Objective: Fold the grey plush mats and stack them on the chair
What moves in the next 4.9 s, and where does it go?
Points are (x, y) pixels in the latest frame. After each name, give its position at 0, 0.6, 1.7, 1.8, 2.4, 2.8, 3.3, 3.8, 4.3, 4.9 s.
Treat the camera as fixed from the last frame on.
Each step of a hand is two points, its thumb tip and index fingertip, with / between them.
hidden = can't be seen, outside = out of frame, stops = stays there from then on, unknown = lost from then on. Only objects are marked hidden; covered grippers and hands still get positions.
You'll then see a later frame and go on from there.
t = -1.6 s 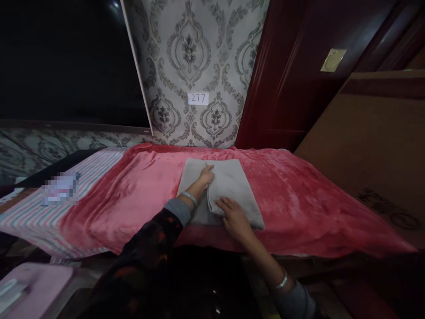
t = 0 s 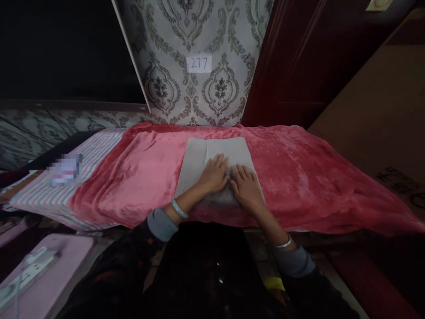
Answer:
left hand: (224, 175)/(225, 159) (225, 185)/(222, 171) unknown
right hand: (231, 181)/(229, 170) (228, 177)/(225, 166) (226, 154)/(226, 146) (221, 155)/(219, 148) (208, 149)/(207, 143) (208, 145)/(209, 139) (236, 172)/(235, 163) (257, 192)/(258, 180) (257, 196)/(256, 184) (230, 197)/(227, 184)

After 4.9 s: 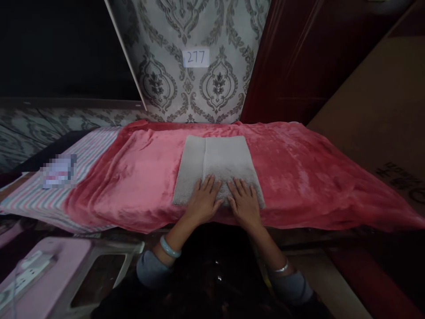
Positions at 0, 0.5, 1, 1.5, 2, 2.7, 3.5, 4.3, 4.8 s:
left hand: (222, 200)/(220, 182) (219, 201)/(218, 184) (211, 204)/(219, 193) (210, 204)/(217, 194) (211, 204)/(218, 194) (219, 168)/(222, 159) (218, 148)/(214, 141) (218, 166)/(215, 154) (217, 166)/(214, 154)
right hand: (230, 196)/(227, 183) (230, 194)/(225, 182) (211, 174)/(205, 164) (203, 149)/(202, 142) (207, 152)/(206, 144) (214, 188)/(208, 176) (213, 187)/(207, 175) (228, 151)/(229, 144) (229, 149)/(230, 144)

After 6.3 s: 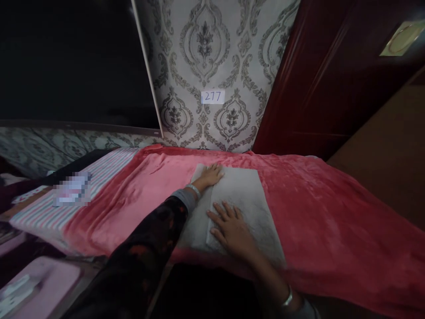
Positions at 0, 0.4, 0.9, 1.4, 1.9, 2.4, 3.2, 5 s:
grey plush mat: (231, 207) (231, 207) (231, 207) (229, 208) (228, 207) (228, 206) (234, 215) (215, 206)
left hand: (223, 174)/(222, 166) (218, 192)/(222, 182) (209, 215)/(213, 201) (178, 231)/(181, 215) (187, 225)/(181, 207) (189, 226)/(182, 206) (187, 233)/(190, 212) (183, 184)/(179, 183)
right hand: (210, 230)/(206, 212) (212, 228)/(208, 212) (212, 240)/(208, 220) (274, 257)/(276, 236) (279, 249)/(278, 236) (267, 244)/(270, 238) (262, 242)/(265, 231) (254, 187)/(256, 182)

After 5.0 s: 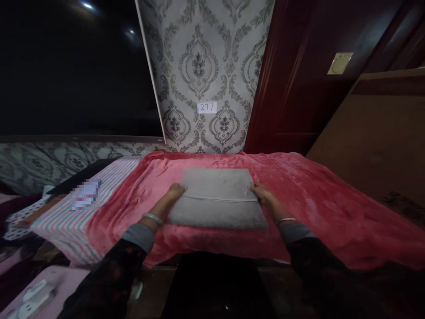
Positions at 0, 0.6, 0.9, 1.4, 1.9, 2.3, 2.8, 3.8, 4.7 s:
left hand: (188, 181)/(184, 181) (188, 185)/(187, 181) (188, 192)/(185, 190) (205, 186)/(200, 177) (205, 186)/(200, 177) (207, 189)/(205, 178) (207, 188)/(204, 177) (205, 187)/(203, 177) (201, 185)/(202, 183)
right hand: (247, 178)/(249, 174) (243, 183)/(244, 180) (248, 189)/(247, 186) (231, 185)/(235, 177) (232, 185)/(235, 177) (215, 192)/(217, 181) (238, 195)/(241, 185) (255, 194)/(254, 188) (252, 193)/(249, 185)

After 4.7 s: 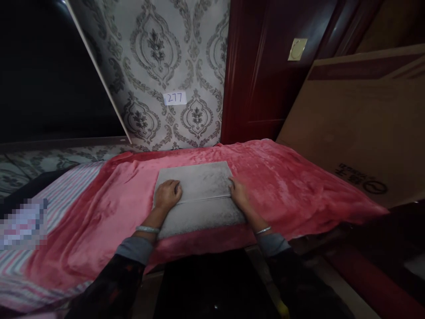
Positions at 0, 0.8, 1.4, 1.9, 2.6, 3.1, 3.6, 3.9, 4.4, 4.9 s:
left hand: (179, 187)/(181, 183) (179, 188)/(180, 188) (183, 191)/(185, 180) (180, 177)/(178, 171) (179, 181)/(176, 174) (170, 198)/(168, 188) unknown
right hand: (232, 186)/(229, 178) (233, 185)/(231, 176) (209, 175)/(211, 165) (212, 177)/(214, 169) (212, 177)/(214, 169) (217, 179)/(218, 170) (227, 183)/(227, 183) (228, 182)/(228, 179) (222, 198)/(222, 185) (235, 194)/(227, 189)

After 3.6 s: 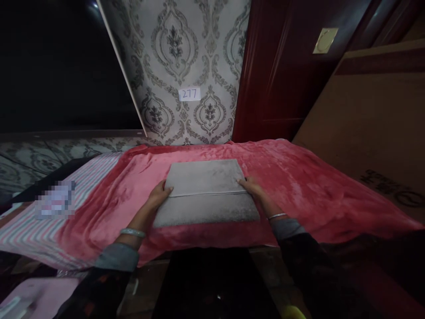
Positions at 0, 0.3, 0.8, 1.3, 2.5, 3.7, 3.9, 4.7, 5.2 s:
right hand: (236, 180)/(235, 180) (236, 178)/(237, 175) (229, 193)/(231, 181) (243, 191)/(235, 185) (219, 204)/(216, 191) (218, 163)/(220, 156) (216, 170)/(217, 164) (216, 170)/(217, 164) (221, 167)/(224, 163)

